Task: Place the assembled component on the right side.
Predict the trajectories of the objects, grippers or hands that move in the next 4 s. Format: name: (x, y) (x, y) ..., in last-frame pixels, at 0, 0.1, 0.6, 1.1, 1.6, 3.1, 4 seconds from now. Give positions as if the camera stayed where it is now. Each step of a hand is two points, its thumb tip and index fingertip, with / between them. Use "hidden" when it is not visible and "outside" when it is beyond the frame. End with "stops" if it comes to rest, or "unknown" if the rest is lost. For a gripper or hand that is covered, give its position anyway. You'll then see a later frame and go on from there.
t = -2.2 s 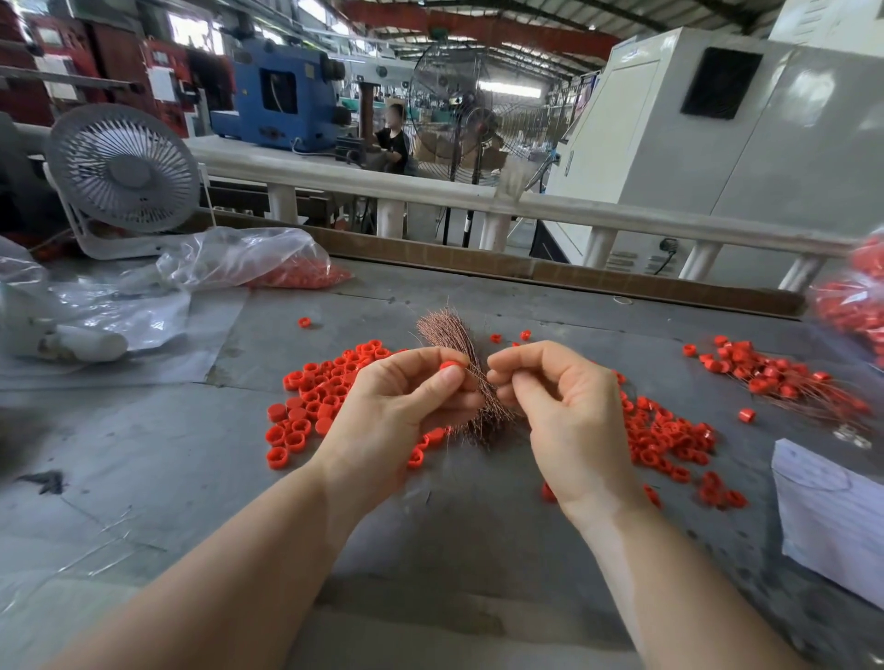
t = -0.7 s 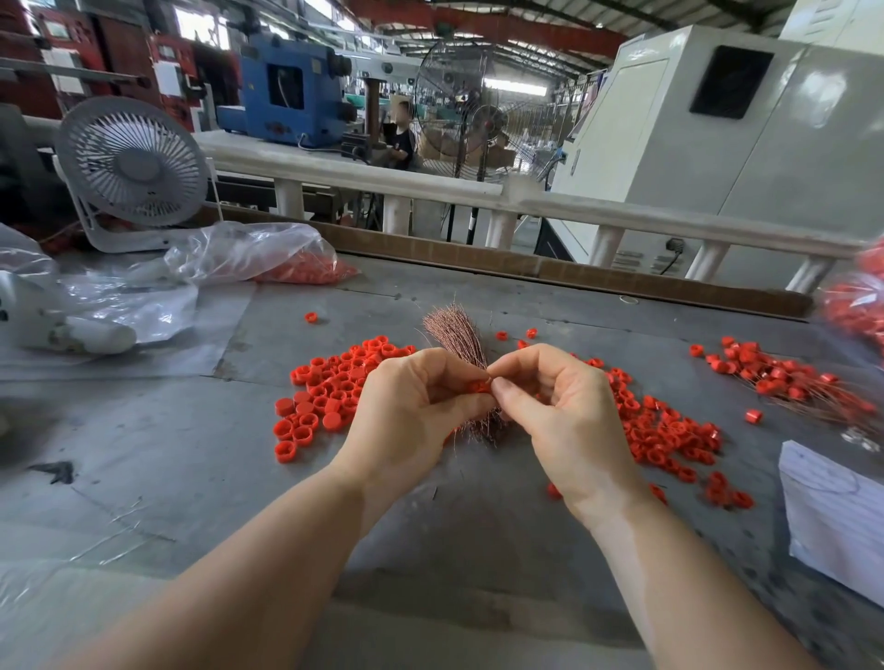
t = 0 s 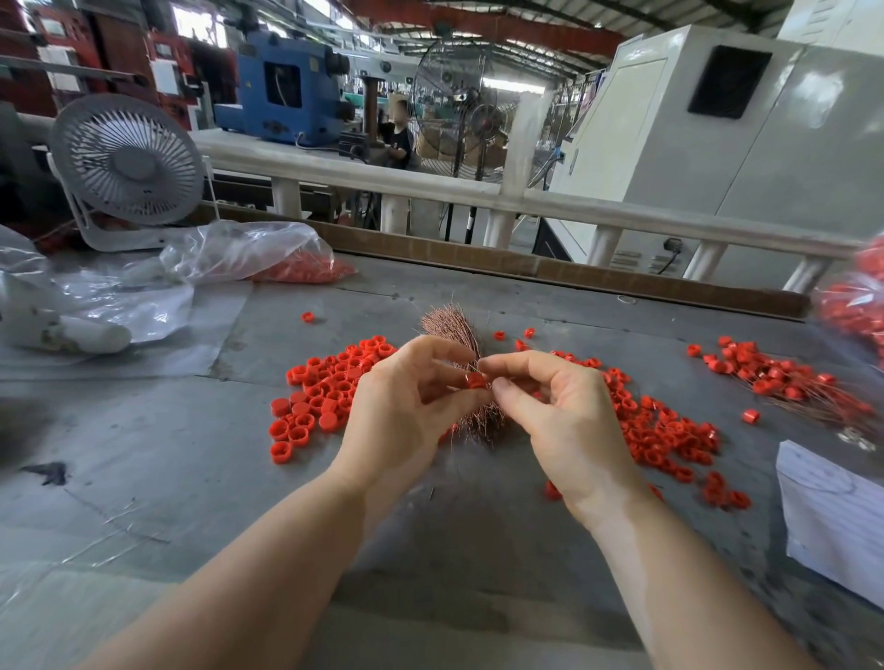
red plastic cap: (475, 378) (465, 369) (470, 381) (476, 385) (491, 370) (485, 378) (485, 379)
left hand: (489, 397)/(479, 356) (482, 383)/(479, 359) (481, 396)/(465, 343) (475, 401)/(468, 350) (499, 387)/(493, 361) (485, 387)/(483, 384) (484, 388)/(488, 377)
right hand: (486, 375)/(471, 362) (490, 376)/(476, 360) (471, 383)/(460, 369) (471, 397)/(470, 377) (495, 382)/(485, 363) (497, 381)/(480, 380) (493, 386)/(485, 380)

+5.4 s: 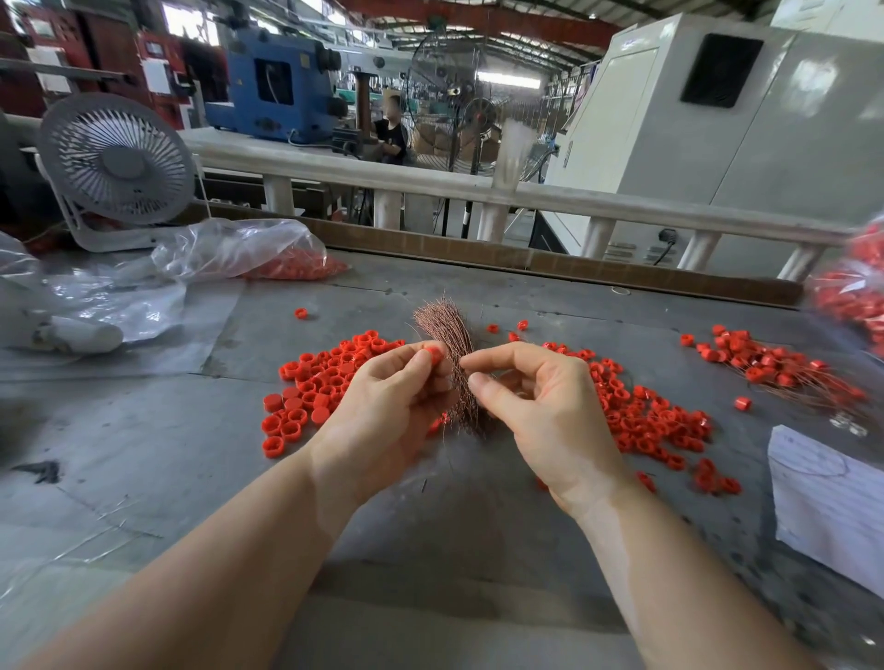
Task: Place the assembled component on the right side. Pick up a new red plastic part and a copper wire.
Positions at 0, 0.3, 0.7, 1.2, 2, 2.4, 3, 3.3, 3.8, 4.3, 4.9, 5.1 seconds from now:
red plastic cap: (432, 355) (434, 356) (449, 354) (458, 356) (477, 366) (489, 353) (497, 374) (500, 374) (496, 374) (488, 370) (462, 357) (463, 357)
red plastic insert: hidden hidden hidden hidden hidden hidden hidden hidden hidden (507, 365) (481, 441) (482, 455)
left hand: (434, 346)/(455, 350) (440, 344)/(458, 351) (449, 350)/(471, 352) (460, 363)/(471, 356) (467, 364)/(493, 368) (488, 357)/(503, 356) (488, 377)/(509, 363) (491, 384)/(516, 365) (499, 384)/(510, 370) (489, 374)/(498, 362) (464, 360)/(468, 348) (465, 361)/(470, 349)
right hand: (463, 375)/(454, 368) (462, 376)/(455, 371) (464, 375)/(460, 374) (470, 373)/(469, 356) (472, 373)/(464, 359) (481, 358)/(476, 353) (491, 381)/(487, 370) (495, 380)/(491, 368) (492, 380)/(491, 367) (500, 370)/(499, 361) (474, 440)/(467, 430) (471, 452)/(467, 444)

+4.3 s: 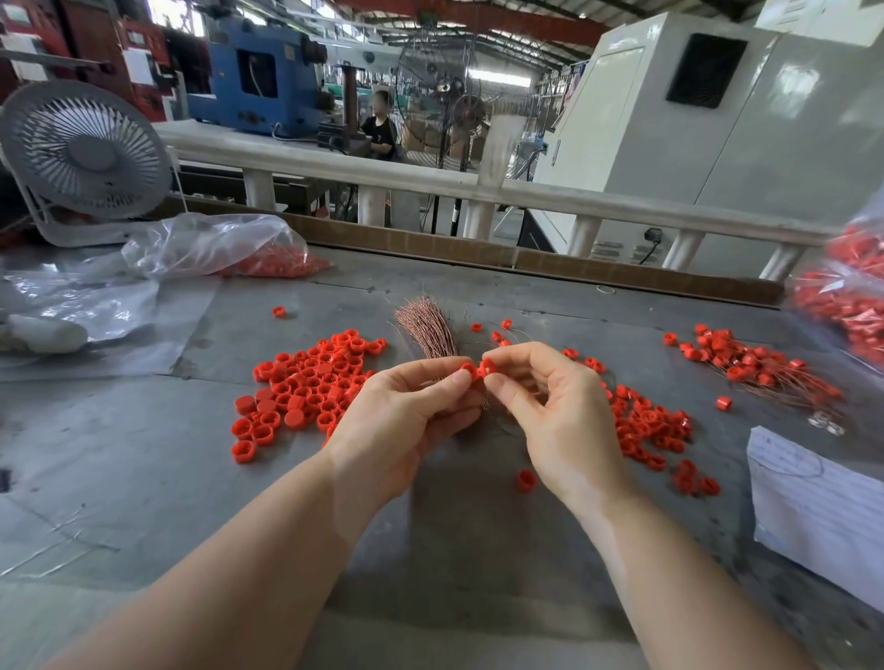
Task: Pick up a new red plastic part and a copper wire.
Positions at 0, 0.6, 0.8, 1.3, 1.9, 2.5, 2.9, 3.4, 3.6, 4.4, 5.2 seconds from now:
red plastic cap: (468, 372) (442, 359) (443, 359) (450, 362) (473, 370) stops
red plastic insert: (486, 367) (461, 445) (462, 459) stops
thin copper wire: hidden hidden hidden (481, 380) (490, 379) (490, 379) (491, 379) (491, 380) (491, 377) (488, 363) (490, 367)
left hand: (470, 376)/(479, 364) (444, 362)/(448, 350) (445, 363)/(450, 350) (453, 368)/(457, 354) (470, 378)/(488, 364) (467, 381)/(483, 363) (469, 386)/(484, 366) (467, 388)/(487, 362) (467, 389)/(487, 360) (464, 381)/(479, 345) (468, 387)/(486, 357)
right hand: (480, 372)/(478, 363) (454, 444)/(448, 433) (452, 456)/(447, 447) (482, 371)/(490, 385) (486, 382)/(473, 374) (489, 373)/(489, 385) (490, 374)/(486, 383) (491, 377)/(487, 383) (493, 378)/(488, 382) (503, 362)/(494, 366) (491, 365)/(485, 372)

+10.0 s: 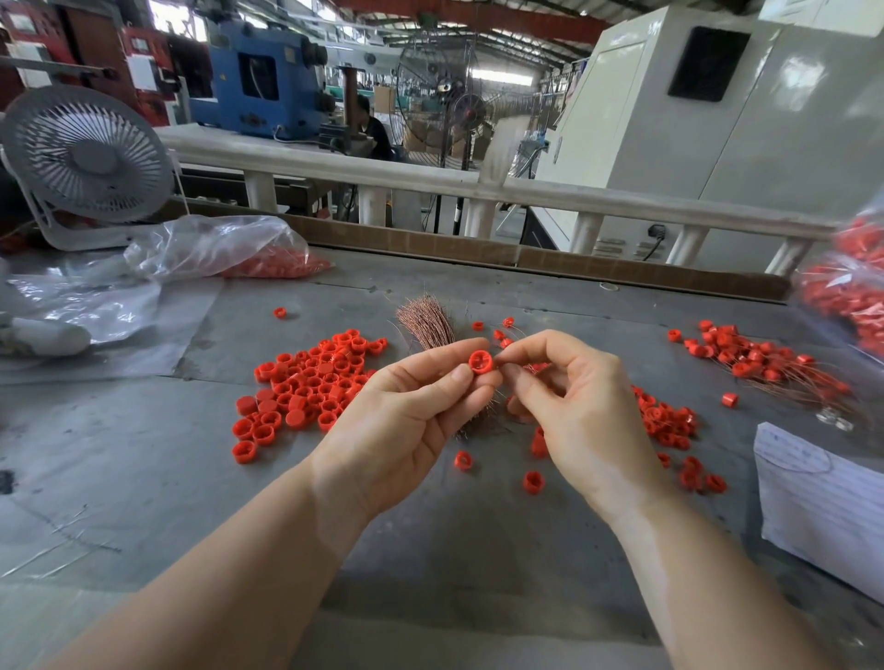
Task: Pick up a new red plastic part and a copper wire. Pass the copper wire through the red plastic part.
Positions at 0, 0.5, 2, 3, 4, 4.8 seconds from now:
red plastic cap: (481, 362) (480, 364) (477, 355) (459, 351) (460, 354) (476, 364)
red plastic insert: (463, 460) (463, 460) (463, 460) (463, 460) (461, 456) (505, 356)
thin copper wire: (496, 363) (496, 364) (496, 356) (493, 383) hidden hidden
left hand: (471, 376)/(495, 346) (470, 374)/(495, 352) (470, 373)/(492, 339) (458, 361)/(479, 341) (453, 361)/(467, 342) (470, 370)/(485, 348)
right hand: (494, 362)/(490, 367) (495, 368)/(488, 372) (488, 367)/(479, 367) (485, 392)/(483, 375) (460, 442)/(452, 441) (508, 362)/(509, 354)

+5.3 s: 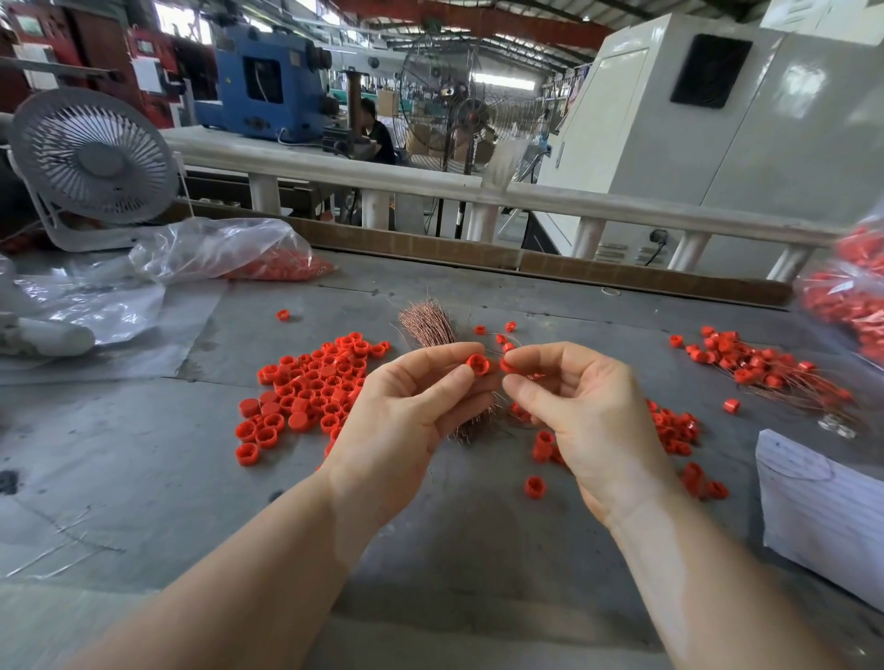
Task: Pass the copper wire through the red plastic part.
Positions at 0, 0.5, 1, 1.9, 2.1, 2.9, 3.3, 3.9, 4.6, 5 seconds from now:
red plastic insert: (507, 365) (521, 356) (497, 374) (501, 361) (498, 363) (495, 363) (500, 361) (503, 358) (498, 365) (521, 351)
right hand: (493, 378)/(502, 367) (512, 357)/(521, 365) (479, 383)/(496, 377) (493, 365)/(497, 368) (489, 368)/(493, 371) (492, 371)/(491, 367) (492, 367)/(497, 368) (496, 366)/(501, 367) (491, 371)/(496, 366) (520, 359)/(513, 352)

